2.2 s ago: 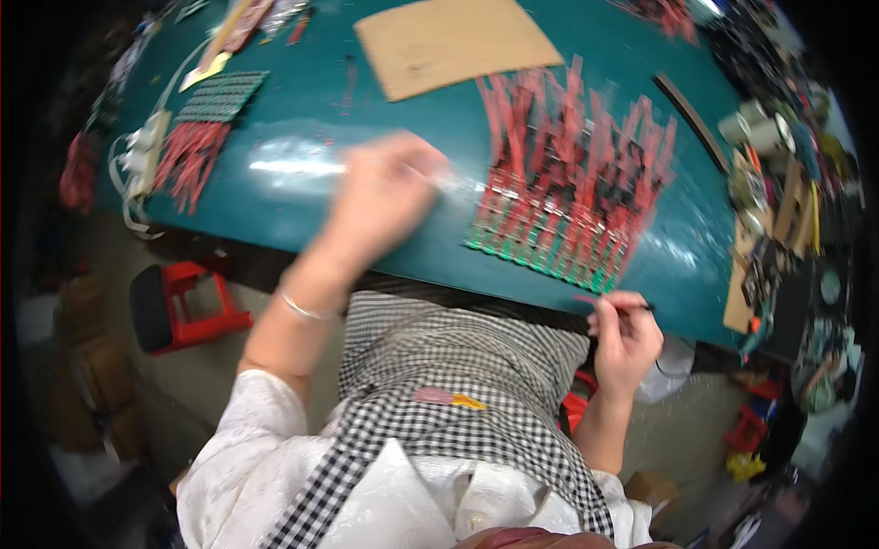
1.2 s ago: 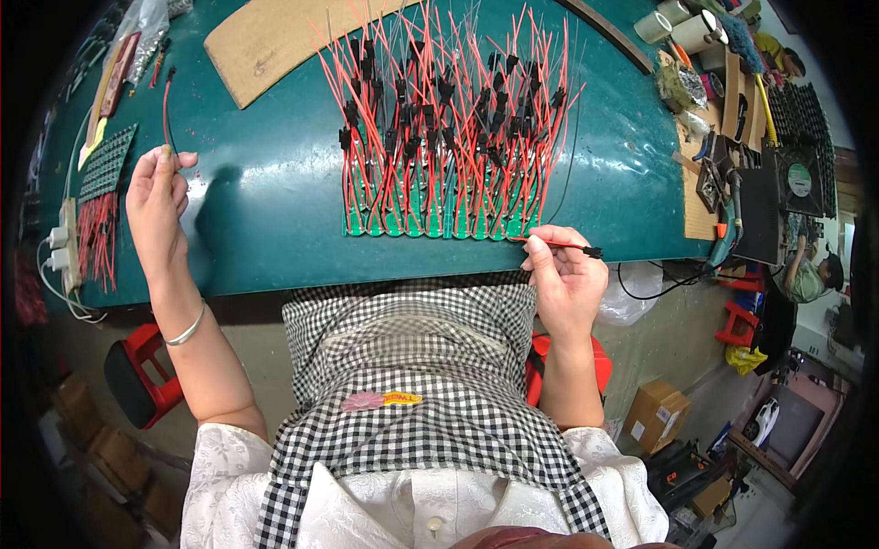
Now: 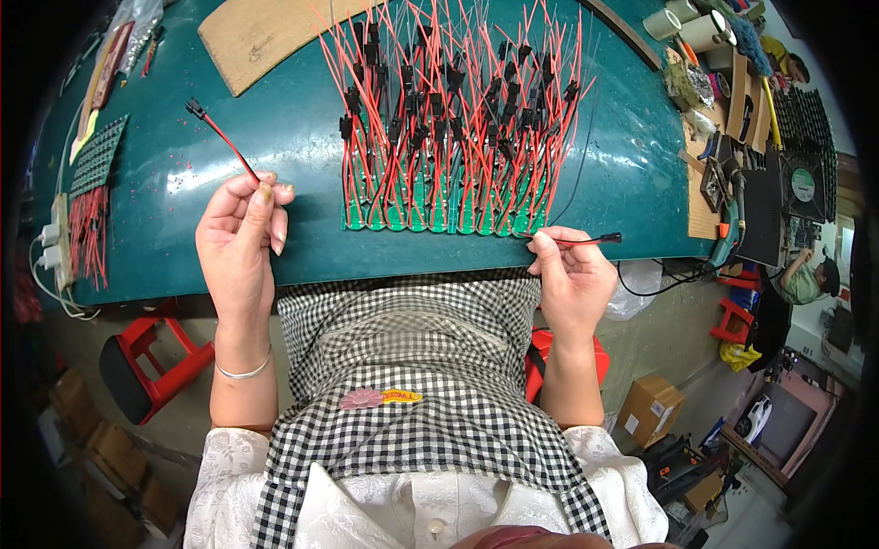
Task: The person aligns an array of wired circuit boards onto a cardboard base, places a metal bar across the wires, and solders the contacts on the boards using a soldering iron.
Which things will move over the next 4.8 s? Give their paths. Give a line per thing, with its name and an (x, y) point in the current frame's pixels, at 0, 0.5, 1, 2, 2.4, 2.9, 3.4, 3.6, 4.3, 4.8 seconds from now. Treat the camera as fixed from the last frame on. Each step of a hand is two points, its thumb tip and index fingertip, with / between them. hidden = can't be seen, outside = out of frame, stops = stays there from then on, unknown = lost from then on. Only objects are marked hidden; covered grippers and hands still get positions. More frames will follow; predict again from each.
red and black connector wire: (574, 242) (571, 244) (560, 223) (546, 179) (546, 179) (546, 179) (546, 179) (546, 179) (546, 179) hidden
red and black connector wire: (225, 140) (225, 143) (273, 169) (562, 336) (592, 242) (583, 239) (574, 236) (566, 225) hidden hidden
left hand: (261, 187)/(271, 174) (262, 189)/(270, 176) (309, 225)/(317, 215) (492, 353)/(492, 360) (335, 214)/(330, 212) (321, 203)/(312, 200) (322, 202)/(313, 200) (322, 203)/(314, 202) (329, 211)/(321, 195) (347, 219)/(333, 190)
right hand: (539, 232)/(541, 231) (535, 235)/(540, 233) (526, 226)/(538, 228) (506, 344)/(501, 334) (550, 235)/(552, 234) (545, 232)/(548, 232) (543, 230)/(549, 231) (538, 229)/(547, 231) (556, 209)/(562, 206) (541, 228)/(549, 184)

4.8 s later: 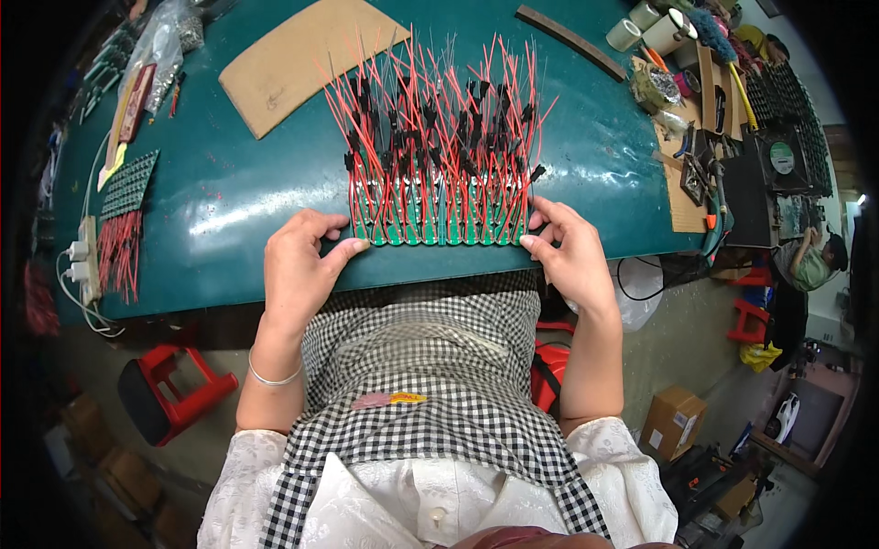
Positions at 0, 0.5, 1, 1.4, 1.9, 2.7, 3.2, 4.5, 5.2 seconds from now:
green circuit board array with red wires: (439, 202) (437, 191) (369, 183) (281, 192) (206, 218) (236, 182) hidden (337, 110) (373, 242)
brown cardboard sheet: (310, 59) (310, 59) (310, 59) (310, 59) (304, 63) outside (276, 134) (356, 170) (404, 299)
left hand: (357, 242)/(343, 217) (354, 225)/(344, 214) (227, 185)/(307, 136) (185, 219)/(219, 173) (142, 270)/(156, 220) (152, 232)/(183, 169) (209, 193)/(248, 134) (301, 261)/(303, 186) (324, 293)/(355, 263)
right hand: (528, 241)/(532, 200) (526, 228)/(524, 187) (516, 205)/(493, 144) (419, 151)/(399, 125) (355, 52)/(399, 13) (625, 38)/(634, 16) (422, 112)/(432, 64) (447, 166)/(436, 114) (472, 221)/(464, 215)

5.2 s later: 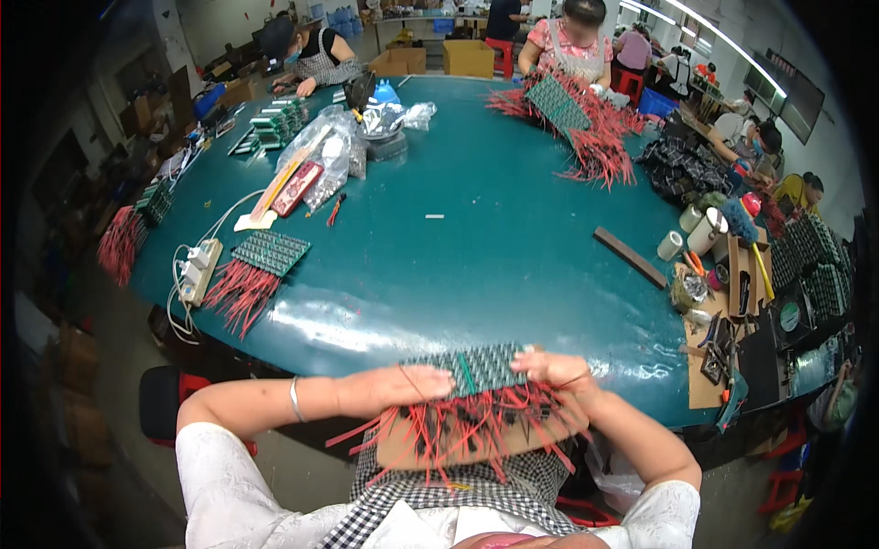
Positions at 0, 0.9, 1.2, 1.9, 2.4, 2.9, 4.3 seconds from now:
green circuit board array with red wires: (467, 382) (461, 385) (476, 385) (504, 348) (512, 352) (511, 355) (496, 356)
brown cardboard sheet: (478, 423) (470, 414) (480, 413) (526, 364) (537, 367) (536, 362) (514, 357)
left hand: (417, 404)/(451, 391) (408, 418)/(443, 410) (431, 428)/(466, 410) (519, 409)/(525, 369) (528, 420)/(542, 376) (506, 395)/(531, 364) (504, 384)/(498, 330)
right hand: (536, 385)/(531, 380) (551, 416)/(529, 399) (558, 408)/(537, 388) (542, 333)/(552, 316) (541, 341)/(547, 319) (542, 344)/(546, 319) (579, 392)/(576, 367)

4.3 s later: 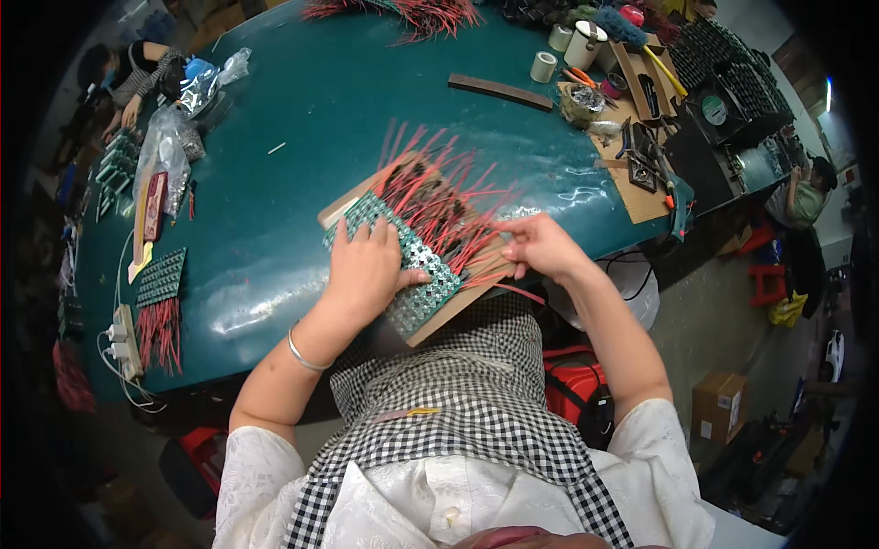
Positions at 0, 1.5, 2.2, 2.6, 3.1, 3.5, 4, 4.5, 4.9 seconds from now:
green circuit board array with red wires: (401, 255) (386, 270) (386, 270) (386, 270) (384, 263) (383, 261) (391, 262) stops
brown cardboard sheet: (419, 247) (393, 252) (393, 252) (393, 252) (389, 246) (390, 241) stops
dark flat metal bar: (500, 91) (423, 98) (403, 188) stops
left hand: (421, 279)/(388, 229) (424, 279)/(365, 244) (425, 274)/(368, 248) (425, 276)/(371, 230) (414, 273)/(374, 231) (402, 263)/(373, 228) (400, 257)/(380, 229) (389, 255)/(366, 228) (408, 264)/(393, 252)
right hand: (505, 253)/(492, 229) (437, 110)/(419, 85) (402, 209)/(385, 207) (401, 216)/(377, 211) (430, 344)/(427, 308) (435, 328)/(432, 304) (460, 311)/(455, 290) (625, 185)/(636, 178) (692, 168)/(680, 162)

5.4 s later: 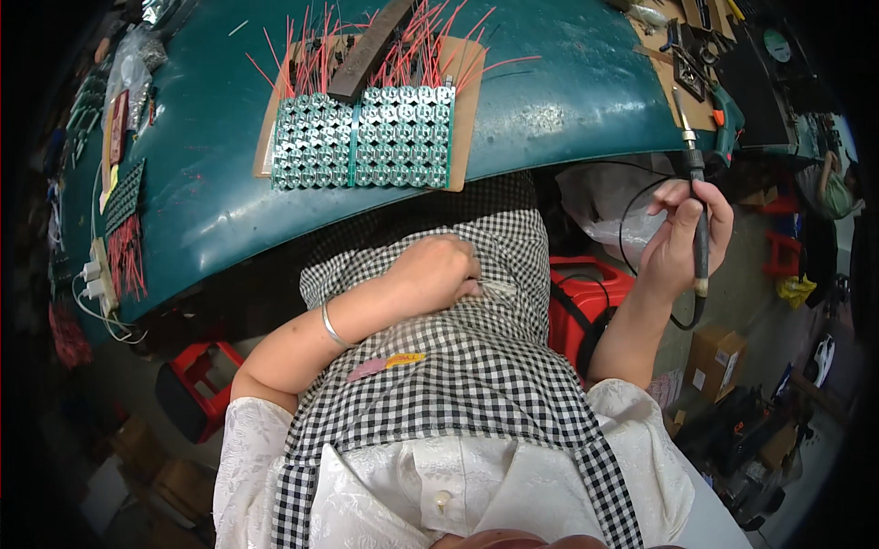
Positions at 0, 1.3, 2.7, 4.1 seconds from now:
soldering iron: (696, 199) (609, 124) (507, 195) (547, 237)
thin solder wire: hidden hidden (468, 235) (445, 203)
left hand: (477, 295)/(473, 275) (264, 284)/(228, 288) (461, 239)/(460, 234) (434, 219)/(431, 207)
right hand: (696, 211)/(699, 173) (588, 94)/(597, 82) (490, 223)/(485, 228) (528, 246)/(542, 217)

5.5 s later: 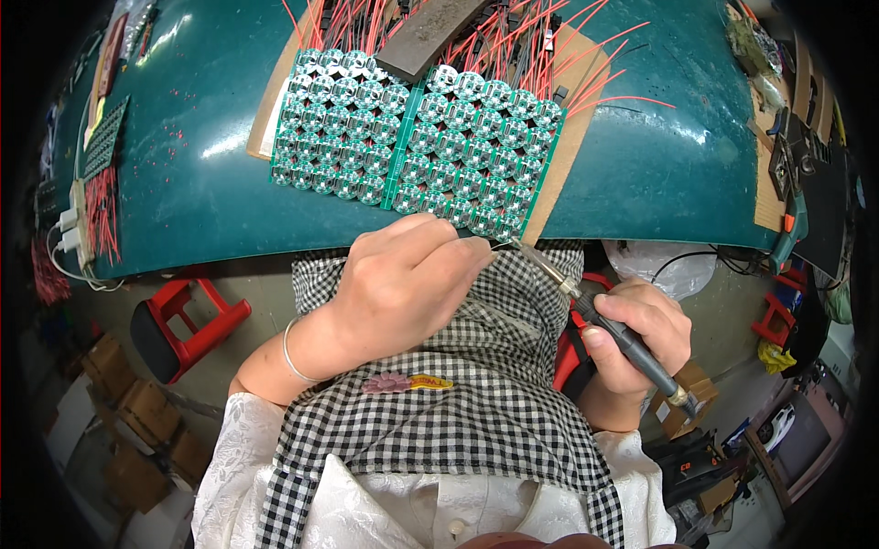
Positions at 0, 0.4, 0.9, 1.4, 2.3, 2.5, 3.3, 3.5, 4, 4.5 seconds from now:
soldering iron: (602, 318) (639, 304) (624, 296) (628, 301) (647, 287) (647, 278) (630, 273) (652, 270) (638, 260) (666, 258)
thin solder wire: (499, 246) (496, 230) (504, 227) (495, 230) (501, 230) (507, 210) (513, 205) (512, 205) (521, 200) hidden
left hand: (471, 254)/(479, 250) (458, 240)/(468, 235) (477, 237)/(486, 226) (469, 238)/(471, 234) (477, 237)/(482, 230) (472, 221)/(482, 216) (481, 214)/(492, 204) (487, 211)/(494, 206) (496, 208)/(510, 195) (503, 169)/(505, 167)
right hand: (582, 328)/(604, 298) (643, 311)/(663, 286) (605, 298)/(638, 281) (615, 307)/(649, 290) (641, 293)/(665, 273) (642, 285)/(665, 261) (613, 278)/(644, 261) (646, 279)/(671, 257) (625, 265)/(651, 245) (652, 258)/(677, 242)

